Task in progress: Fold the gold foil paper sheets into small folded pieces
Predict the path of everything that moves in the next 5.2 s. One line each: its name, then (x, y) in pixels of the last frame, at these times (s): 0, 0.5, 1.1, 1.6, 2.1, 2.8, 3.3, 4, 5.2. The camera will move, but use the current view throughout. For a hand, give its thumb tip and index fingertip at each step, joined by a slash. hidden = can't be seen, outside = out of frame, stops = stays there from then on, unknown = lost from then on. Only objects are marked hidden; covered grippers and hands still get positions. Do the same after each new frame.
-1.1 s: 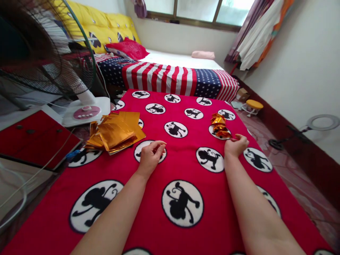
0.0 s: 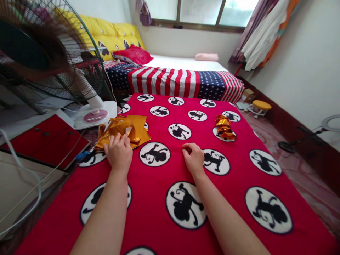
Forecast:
gold foil sheet with white back: (120, 130) (166, 135) (181, 141) (185, 139) (187, 139) (185, 153) (180, 167) (174, 158) (172, 152)
gold foil sheet with white back: (119, 131) (160, 139) (155, 145) (126, 130) (117, 129) (122, 138) stops
left hand: (127, 139)/(127, 135) (163, 141)/(163, 141) (158, 140)/(162, 143) (116, 133)/(125, 126) (124, 132)/(129, 128) (157, 148)/(160, 129) (172, 157)/(179, 149) (162, 153)/(168, 152) (169, 166)/(171, 163)
right hand: (185, 150)/(182, 149) (183, 145)/(181, 141) (191, 142)/(191, 146) (194, 141)/(195, 146) (192, 142)/(194, 146) (193, 147)/(191, 145) (187, 151)/(183, 148) (185, 153)/(180, 149) (179, 164)/(178, 163)

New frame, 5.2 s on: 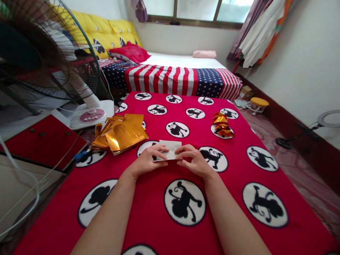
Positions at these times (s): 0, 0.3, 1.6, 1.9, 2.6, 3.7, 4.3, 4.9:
left hand: (167, 164)/(169, 162) (166, 149)/(164, 150) (165, 144)/(163, 147) (165, 145)/(163, 148) (162, 143)/(162, 148) (161, 148)/(158, 145) (165, 157)/(163, 151) (168, 160)/(163, 151)
right hand: (177, 162)/(176, 161) (180, 148)/(182, 156) (178, 144)/(179, 150) (178, 144)/(181, 151) (178, 144)/(180, 151) (176, 150)/(178, 149) (169, 155)/(175, 149) (177, 159)/(175, 150)

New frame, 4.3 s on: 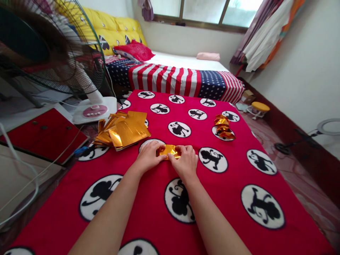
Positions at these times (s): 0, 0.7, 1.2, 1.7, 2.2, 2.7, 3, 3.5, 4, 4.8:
gold foil sheet with white back: (169, 152) (170, 152) (169, 153) (171, 153) (167, 152) (178, 147) (164, 151) (171, 152) (174, 153) (170, 152)
left hand: (166, 155)/(165, 149) (169, 158)/(164, 149) (159, 159)/(164, 149) unknown
right hand: (170, 153)/(176, 149) (178, 158)/(176, 149) (186, 159)/(177, 150) (145, 156)/(160, 139) (169, 159)/(178, 142) (170, 173)/(171, 154) (172, 174)/(169, 156) (170, 171)/(172, 153) (147, 164)/(160, 144) (181, 158)/(185, 145)

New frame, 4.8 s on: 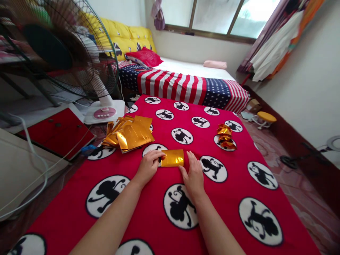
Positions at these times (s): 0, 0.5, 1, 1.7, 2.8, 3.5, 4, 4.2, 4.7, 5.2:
left hand: (157, 158)/(166, 156) (164, 161)/(165, 147) (162, 160)/(170, 152) (165, 166)/(169, 168) (165, 162)/(162, 163) (161, 164)/(165, 164) (165, 165)/(165, 165) (165, 164)/(165, 165) (162, 166)/(160, 167) (159, 166)/(157, 165)
right hand: (182, 165)/(187, 152) (184, 163)/(192, 150) (186, 166)/(182, 168) (180, 171)/(176, 171) (181, 165)/(183, 169) (182, 168)/(179, 169) (184, 170)/(185, 175) stops

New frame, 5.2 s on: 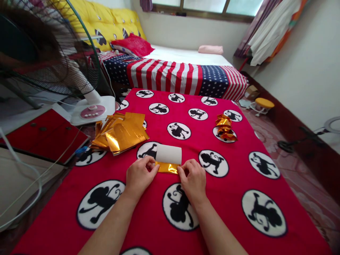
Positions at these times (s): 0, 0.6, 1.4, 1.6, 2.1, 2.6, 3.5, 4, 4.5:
gold foil sheet with white back: (168, 159) (168, 159) (169, 158) (169, 159) (170, 158) (176, 149) stops
left hand: (156, 166)/(153, 164) (155, 165)/(152, 162) (155, 166)/(153, 164) (156, 165)/(158, 165) (156, 165)/(159, 157) (165, 155)/(169, 157) (172, 155)/(170, 156) (168, 157)/(171, 156) (169, 157)/(171, 156)
right hand: (180, 167)/(183, 172) (181, 166)/(183, 172) (182, 166)/(183, 171) (182, 167)/(183, 167) (182, 166)/(182, 168) (188, 155)/(188, 157) (179, 155)/(181, 153) (174, 158)/(174, 156) (190, 161)/(187, 160)

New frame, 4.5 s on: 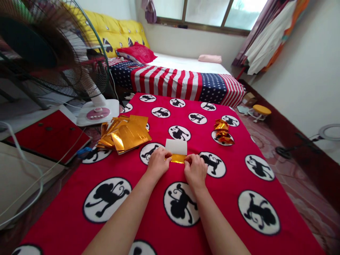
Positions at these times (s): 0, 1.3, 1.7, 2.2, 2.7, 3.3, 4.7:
left hand: (170, 158)/(172, 157) (193, 185)/(186, 159) (175, 177)/(174, 159) (168, 174)/(173, 159) (170, 170)/(174, 161) (163, 162)/(164, 151) (162, 160)/(166, 160)
right hand: (189, 162)/(187, 161) (176, 173)/(178, 158) (176, 172)/(179, 158) (157, 172)/(166, 154) (173, 174)/(181, 157) (178, 171)/(181, 156) (183, 167)/(184, 153)

